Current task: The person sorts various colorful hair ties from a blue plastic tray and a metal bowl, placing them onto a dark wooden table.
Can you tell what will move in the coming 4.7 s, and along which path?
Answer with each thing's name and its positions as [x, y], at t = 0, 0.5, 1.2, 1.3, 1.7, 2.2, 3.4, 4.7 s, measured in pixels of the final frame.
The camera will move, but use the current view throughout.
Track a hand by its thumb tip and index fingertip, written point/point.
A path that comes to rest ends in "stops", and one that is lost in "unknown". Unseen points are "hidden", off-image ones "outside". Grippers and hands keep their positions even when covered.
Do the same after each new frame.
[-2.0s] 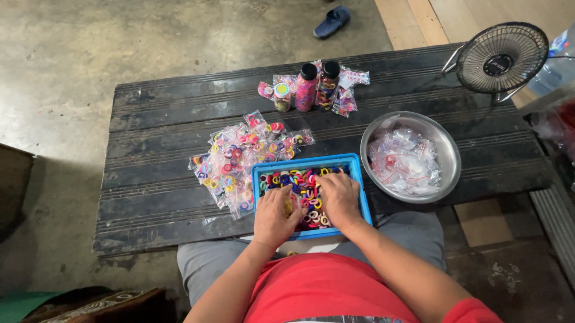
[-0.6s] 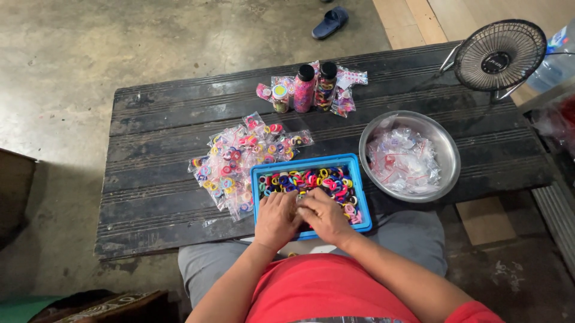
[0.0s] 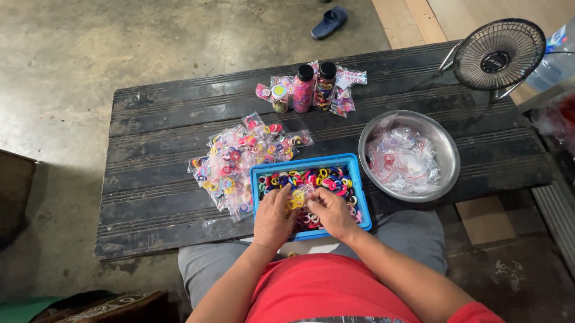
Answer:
small clear bag of yellow hair ties: [298, 198] [299, 197] [298, 199] [299, 199] [299, 198] [298, 198] [292, 208] [292, 209]
left hand: [295, 209]/[289, 186] [291, 209]/[288, 188] [293, 210]/[291, 186] [294, 210]/[291, 187] [292, 208]/[290, 192] [293, 206]/[291, 194] [293, 211]/[291, 192] [295, 207]/[286, 205]
right hand: [308, 203]/[307, 204] [309, 203]/[307, 203] [307, 207]/[308, 207] [306, 209]/[307, 207] [308, 208]/[307, 203] [306, 207]/[304, 200] [295, 223]/[290, 208] [320, 186]/[318, 181]

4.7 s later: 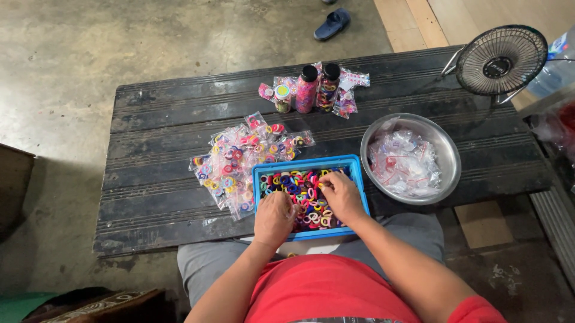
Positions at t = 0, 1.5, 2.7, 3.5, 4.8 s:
small clear bag of yellow hair ties: [293, 210] hidden [298, 199] [300, 203] [303, 202]
left hand: [296, 208]/[287, 205] [295, 211]/[295, 201] [291, 210]/[289, 190] [298, 208]/[294, 203] [297, 208]/[292, 207]
right hand: [321, 187]/[320, 182] [292, 221]/[292, 212] [312, 199]/[309, 198] [306, 206]/[303, 201] [312, 200]/[318, 202]

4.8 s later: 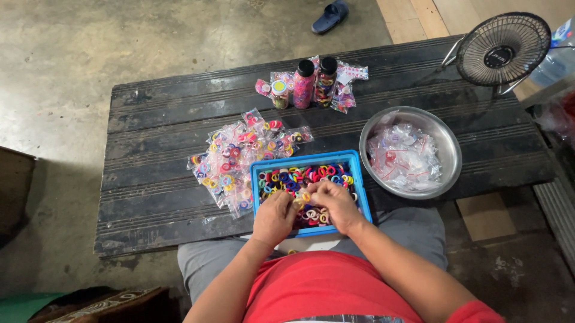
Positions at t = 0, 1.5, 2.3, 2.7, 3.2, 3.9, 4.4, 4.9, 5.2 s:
small clear bag of yellow hair ties: [302, 198] [277, 189] [292, 203] [299, 210] [304, 192] [270, 150] [275, 151] stops
left hand: [296, 204]/[291, 204] [273, 189]/[277, 185] [284, 192]/[281, 199] [297, 206]/[293, 205] [295, 202]/[288, 194] [299, 208]/[291, 207] stops
right hand: [310, 196]/[317, 198] [309, 197]/[306, 193] [303, 204]/[298, 195] [301, 204]/[298, 192] [308, 182]/[306, 179] [282, 146]/[279, 142] [389, 160]/[394, 149] [393, 172]/[393, 159] [393, 161]/[389, 156]

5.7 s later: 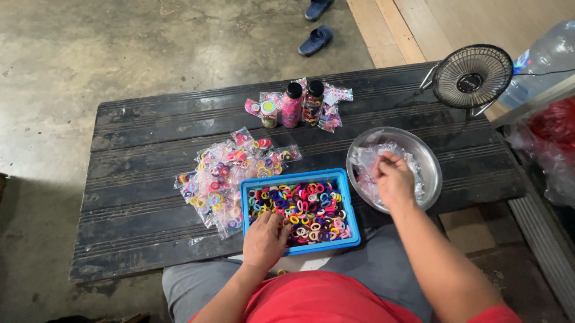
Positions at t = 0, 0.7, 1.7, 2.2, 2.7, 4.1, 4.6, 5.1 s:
small clear bag for mixed hair ties: [368, 162] [301, 210] [286, 217] [278, 220] [280, 220] [286, 216] stops
left hand: [288, 226]/[282, 222] [312, 237]/[294, 198] [288, 224]/[285, 213] [289, 216]/[275, 213] [290, 216]/[277, 214] [288, 218]/[285, 213] stops
right hand: [380, 166]/[384, 154] [305, 207]/[302, 195] [284, 228]/[283, 225] [314, 201]/[312, 195] [304, 216]/[305, 215] [280, 230]/[281, 222] [279, 239]/[283, 228] [281, 237]/[283, 221]

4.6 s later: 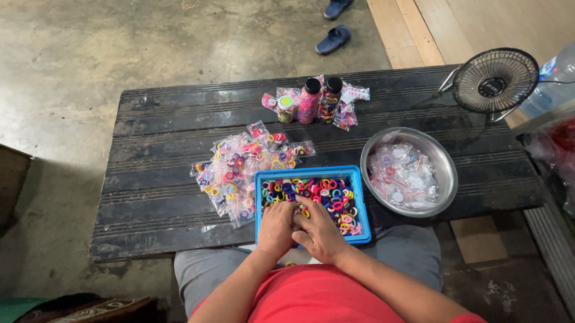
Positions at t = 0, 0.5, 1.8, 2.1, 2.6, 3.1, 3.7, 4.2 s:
left hand: [298, 220]/[296, 210] [298, 218]/[294, 210] [300, 217]/[291, 214] [299, 219]/[291, 213] [298, 216]/[291, 210] [293, 217]/[290, 197] [299, 221]/[287, 188] [299, 221]/[293, 196]
right hand: [290, 236]/[294, 224] [292, 234]/[295, 217] [306, 211]/[306, 204] [307, 207]/[306, 203] [300, 213]/[297, 213] [313, 205]/[310, 210] [301, 217]/[298, 211] [293, 229]/[291, 215]

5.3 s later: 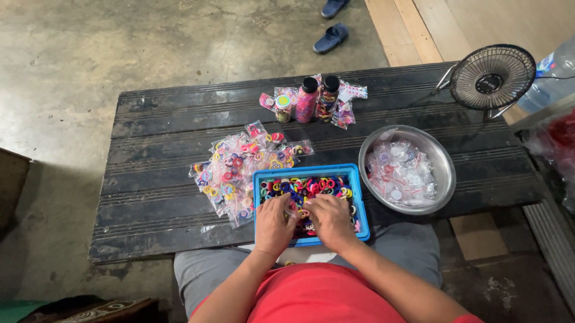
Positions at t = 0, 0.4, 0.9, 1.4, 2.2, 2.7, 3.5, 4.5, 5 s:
small clear bag for mixed hair ties: [293, 210] [293, 210] [294, 210] [299, 214] [299, 210] [298, 209] [281, 209] [289, 214] [297, 215]
light teal hair tie: hidden hidden hidden hidden hidden hidden hidden [321, 202] [308, 208]
left hand: [300, 214]/[289, 196] [301, 214]/[290, 197] [302, 213]/[292, 198] [302, 218]/[295, 203] [299, 220]/[298, 206] [298, 221]/[295, 205] [282, 205]/[281, 194] [305, 216]/[288, 197] [303, 222]/[292, 201]
right hand: [308, 214]/[302, 207] [322, 204]/[318, 197] [318, 207]/[315, 199] [312, 210]/[313, 204] [292, 223]/[296, 219] [299, 221]/[297, 217] [318, 212]/[317, 192] [320, 206]/[316, 199] [310, 210]/[312, 207]

